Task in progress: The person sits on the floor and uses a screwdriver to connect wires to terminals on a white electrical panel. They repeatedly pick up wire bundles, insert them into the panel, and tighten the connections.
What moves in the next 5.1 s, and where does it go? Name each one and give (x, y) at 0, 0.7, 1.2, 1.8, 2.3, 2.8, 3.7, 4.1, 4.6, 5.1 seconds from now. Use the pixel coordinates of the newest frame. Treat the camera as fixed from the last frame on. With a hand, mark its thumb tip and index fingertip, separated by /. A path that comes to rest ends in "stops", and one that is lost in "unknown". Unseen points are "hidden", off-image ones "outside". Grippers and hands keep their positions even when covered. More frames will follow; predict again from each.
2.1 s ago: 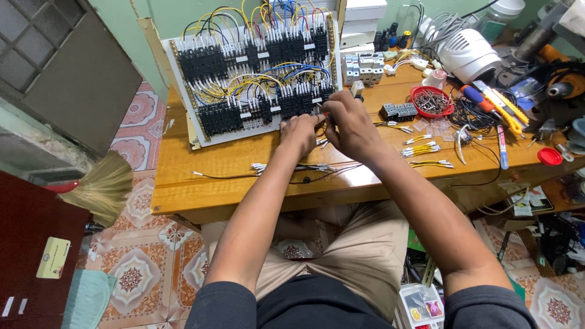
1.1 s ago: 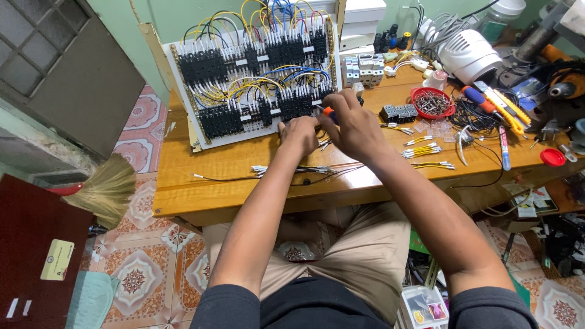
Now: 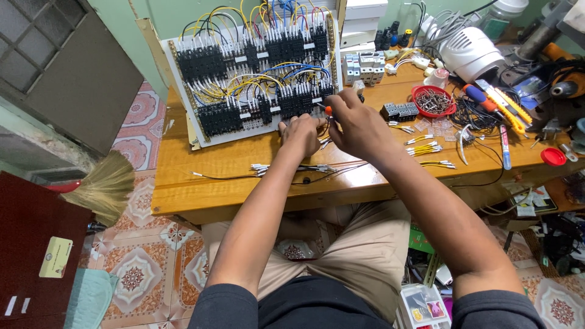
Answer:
orange and blue screwdriver: (330, 111) (329, 110) (330, 111) (330, 113) (351, 111) (349, 113) stops
short blue wire with white ends: hidden hidden hidden hidden hidden hidden hidden (304, 131) (237, 155) (237, 157)
left hand: (314, 138)/(325, 121) (314, 140)/(325, 123) (312, 139)/(323, 122) (316, 139)/(324, 123) (316, 139)/(324, 124) (316, 138)/(326, 123) (319, 139)/(322, 130) (307, 129)/(312, 121) (241, 155)/(237, 144) (244, 157)/(229, 144)
right hand: (331, 122)/(328, 103) (331, 117)/(331, 105) (334, 118)/(336, 108) (332, 120)/(337, 112) (349, 112)/(357, 106) (347, 115)/(355, 111) (347, 122)/(344, 117) (346, 118)/(354, 110) (345, 115)/(353, 107) (344, 118)/(347, 106)

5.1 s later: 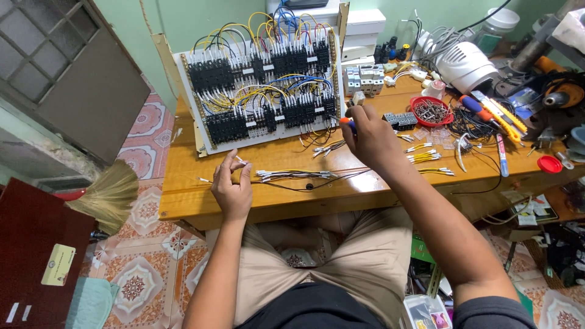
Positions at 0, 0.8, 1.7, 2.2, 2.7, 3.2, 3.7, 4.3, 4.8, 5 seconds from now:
orange and blue screwdriver: (347, 122) (343, 120) (364, 214) (352, 219) (362, 217) (390, 230) (435, 236) (404, 252) stops
short blue wire with white ends: (241, 162) (242, 162) (266, 181) (322, 198) (335, 220) (364, 218) (377, 176) (409, 155) (415, 156) (422, 154)
left hand: (248, 163)/(234, 150) (250, 163)/(239, 151) (274, 173)/(262, 167) (329, 202)/(319, 186) (346, 220)/(344, 221) (359, 221)/(356, 215) (382, 178)/(384, 175) (408, 155)/(407, 156) (412, 161)/(409, 159) (411, 162)/(408, 156)
right hand: (344, 125)/(346, 114) (343, 123)/(348, 114) (346, 212)/(347, 204) (326, 212)/(330, 209) (339, 215)/(342, 217) (371, 219)/(371, 222) (419, 222)/(420, 217) (392, 242)/(392, 241) stops

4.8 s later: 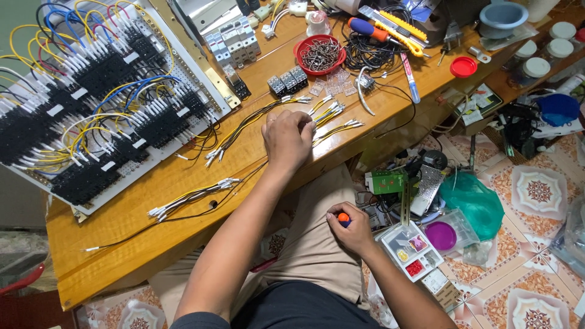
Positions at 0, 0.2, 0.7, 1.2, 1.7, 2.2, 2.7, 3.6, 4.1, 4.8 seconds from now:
orange and blue screwdriver: (344, 219) (343, 218) (343, 214) (335, 223) (256, 162) (205, 124) (202, 129) (193, 129) (196, 128) (198, 129)
left hand: (312, 126)/(309, 124) (310, 130)/(304, 123) (224, 139)/(215, 128) (206, 140)/(200, 127) (225, 125)/(218, 126) (220, 126)/(221, 128) (215, 126)/(217, 130) (210, 130)/(215, 130) (212, 134)/(218, 134) (156, 165)/(158, 163)
right hand: (329, 213)/(329, 213) (329, 213)/(329, 211) (328, 211)/(329, 211) (327, 236)/(323, 222) (248, 170)/(248, 159) (202, 128)/(196, 120) (207, 135)/(200, 132) (207, 143)/(200, 143) (206, 137)/(190, 134) (206, 139)/(187, 123)

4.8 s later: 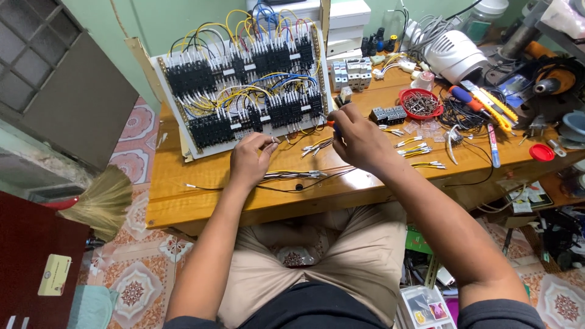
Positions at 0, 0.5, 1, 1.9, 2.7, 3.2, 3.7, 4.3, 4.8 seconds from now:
orange and blue screwdriver: (334, 126) (338, 122) (337, 124) (335, 124) (326, 126) (306, 130) (305, 130) (295, 134) (295, 131)
black wire with white ends: (284, 140) (293, 149) (294, 143) (293, 142) (293, 142) (291, 142) hidden hidden hidden
left hand: (275, 143)/(277, 142) (295, 159)/(296, 160) (297, 163)/(293, 164) (298, 164)/(296, 150) (296, 163)/(296, 151) (295, 164)/(296, 153) (295, 162)/(297, 154) (295, 158)/(298, 157) (292, 162)/(295, 155)
right hand: (334, 136)/(330, 118) (335, 129)/(336, 112) (341, 135)/(335, 115) (340, 133)/(336, 119) (323, 130)/(330, 124) (307, 133)/(312, 131) (307, 135)/(311, 135) (296, 138)/(293, 134) (301, 137)/(296, 132)

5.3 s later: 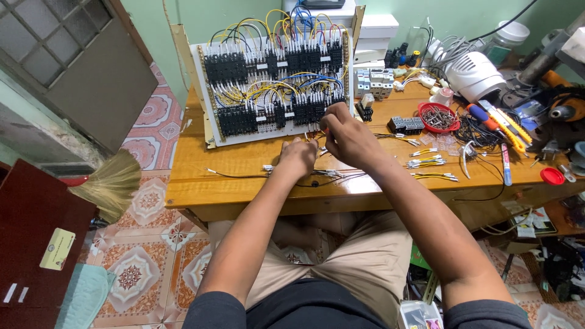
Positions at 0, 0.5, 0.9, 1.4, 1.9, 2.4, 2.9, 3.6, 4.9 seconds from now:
orange and blue screwdriver: (324, 126) (324, 129) (325, 129) (330, 130) (333, 131) (333, 131) (331, 132) (383, 201) (335, 198)
black wire with white ends: hidden hidden (303, 138) (259, 145) (244, 158) (243, 162) (251, 158) (251, 178) (306, 193)
left hand: (307, 159)/(310, 155) (308, 162)/(314, 147) (310, 155)/(310, 154) (245, 144)/(252, 146) (247, 166)/(249, 167) (242, 166)/(247, 163) (249, 165)/(250, 163) (248, 183)/(245, 186) (299, 191)/(293, 191)
right hand: (329, 133)/(326, 127) (331, 137)/(328, 134) (327, 140)/(332, 134) (331, 143)/(328, 117) (328, 139)/(332, 119) (327, 132)/(335, 122) (326, 134)/(331, 124) (364, 204)/(369, 196) (320, 195)/(323, 191)

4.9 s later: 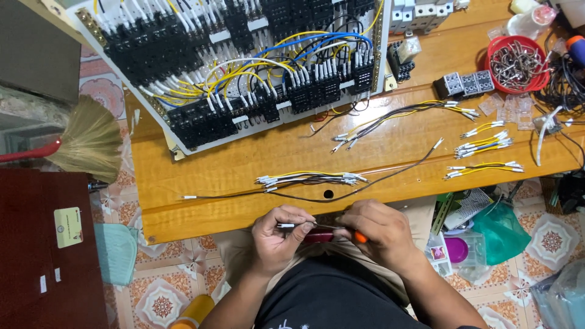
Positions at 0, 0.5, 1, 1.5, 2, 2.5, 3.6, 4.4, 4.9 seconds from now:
orange and blue screwdriver: (360, 237) (366, 222) (374, 203) (367, 189) (365, 191) (434, 215) (478, 297) (366, 153) hidden
black wire with white ends: (318, 226) (322, 222) (312, 184) (308, 178) (308, 179) (326, 180) stops
left hand: (309, 225)/(300, 226) (314, 233)/(305, 238) (277, 188)/(277, 186) (271, 179)/(270, 178) (271, 180)/(269, 176) (259, 186)/(257, 180) (324, 124)/(323, 109) (309, 143)/(320, 128) (316, 134)/(321, 116)
right hand: (338, 234)/(342, 221) (344, 207)/(350, 209) (359, 185)/(356, 185) (350, 179)/(349, 174) (349, 182)/(349, 173) (417, 208)/(414, 191) (460, 300)/(470, 291) (361, 159)/(364, 155) (350, 149)/(345, 143)

